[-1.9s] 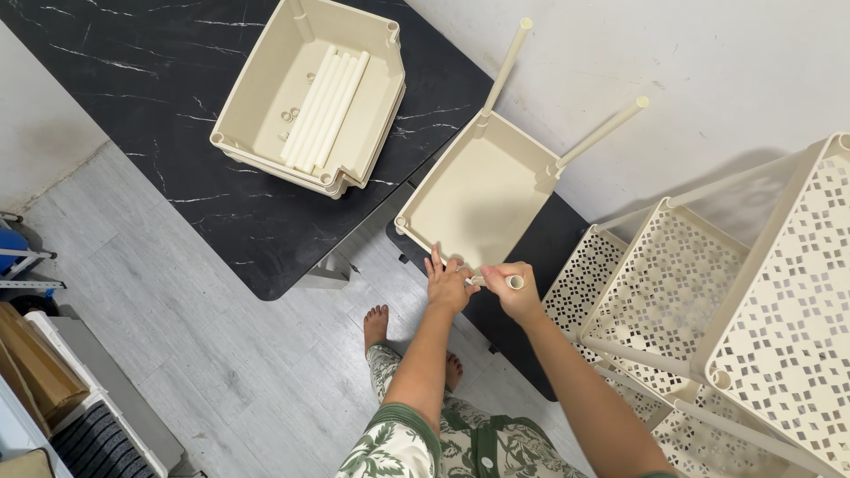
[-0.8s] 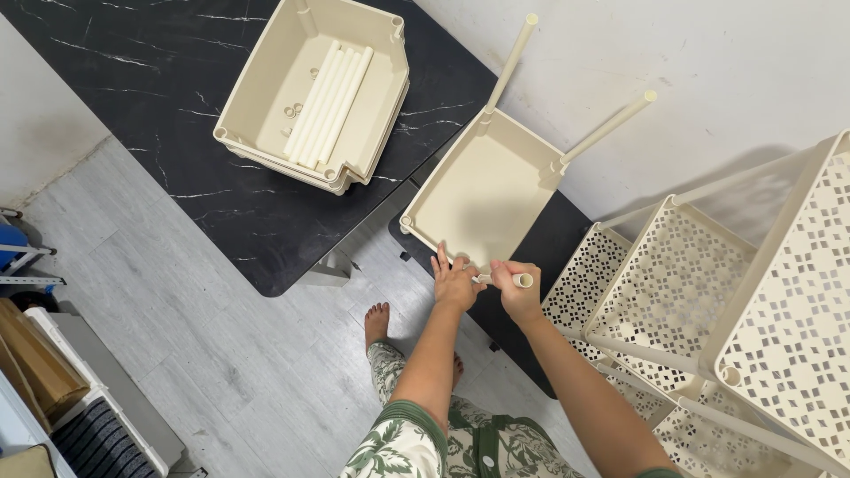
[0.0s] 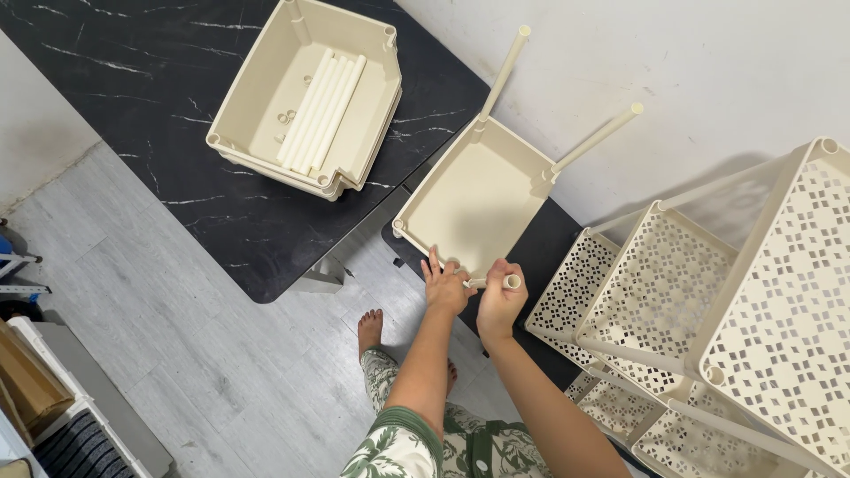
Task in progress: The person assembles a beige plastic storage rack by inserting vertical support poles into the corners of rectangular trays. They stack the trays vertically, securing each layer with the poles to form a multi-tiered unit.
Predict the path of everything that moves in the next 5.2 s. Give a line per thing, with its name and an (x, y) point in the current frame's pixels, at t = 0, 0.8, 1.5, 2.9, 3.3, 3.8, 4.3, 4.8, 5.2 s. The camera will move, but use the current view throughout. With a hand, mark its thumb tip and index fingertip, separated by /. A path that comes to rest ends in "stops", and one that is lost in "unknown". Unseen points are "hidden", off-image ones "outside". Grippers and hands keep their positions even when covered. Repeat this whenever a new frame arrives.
cream plastic support pole: (495, 281) (496, 279) (503, 277) (503, 281) (499, 279) (501, 283) (531, 257) (510, 238) (421, 168)
left hand: (476, 293)/(470, 280) (475, 292)/(470, 279) (476, 292)/(471, 278) (477, 292)/(472, 279) (476, 291)/(470, 277) (476, 292)/(470, 279) (473, 297)/(472, 268) (468, 294)/(467, 262) (407, 246)/(409, 222)
right hand: (502, 261)/(492, 275) (481, 276)/(497, 292) (492, 275)/(492, 271) (493, 259)/(491, 284) (481, 274)/(486, 289) (497, 257)/(494, 286) (531, 223)/(537, 249) (519, 225)/(539, 199) (429, 224)/(432, 192)

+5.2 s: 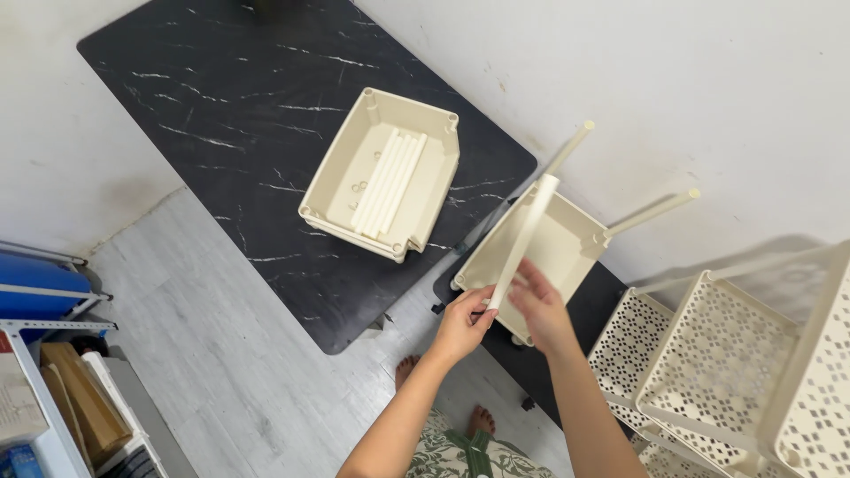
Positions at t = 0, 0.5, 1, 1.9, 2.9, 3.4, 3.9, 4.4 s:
cream plastic support pole: (522, 243) (456, 223) (448, 199) (425, 192) stops
beige tray with two upright poles: (534, 260) (534, 260) (534, 260) (534, 260) (536, 275) (529, 287) (536, 292) (547, 305)
left hand: (495, 310)/(496, 287) (452, 278)/(450, 255) (422, 256)/(421, 242) (443, 258)/(447, 251) (513, 351)/(505, 323) (497, 359)/(496, 352) (478, 343)/(481, 332) (475, 320)/(483, 300)
right hand: (515, 289)/(517, 257) (453, 281)/(446, 268) (449, 241)/(457, 223) (480, 265)/(484, 258) (538, 352)/(529, 337) (670, 269)/(708, 260) (669, 313)/(685, 305) (662, 365)/(680, 359)

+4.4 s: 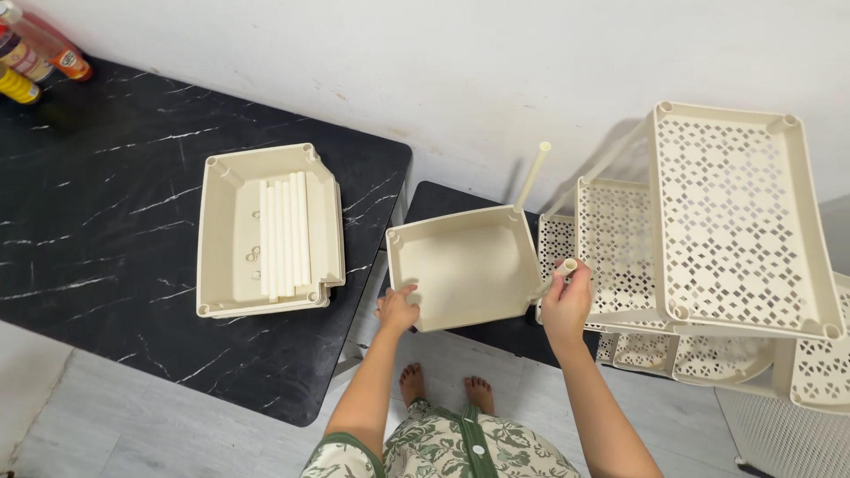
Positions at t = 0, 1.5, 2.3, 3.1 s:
beige tray with two upright poles: (462, 267) (459, 269) (450, 245) (445, 239)
left hand: (415, 309)/(415, 288) (511, 351)/(497, 315) (446, 296)/(432, 274) (403, 279)/(374, 261)
right hand: (557, 274)/(566, 262) (516, 257)/(536, 253) (430, 269)/(450, 252) (503, 286)/(502, 277)

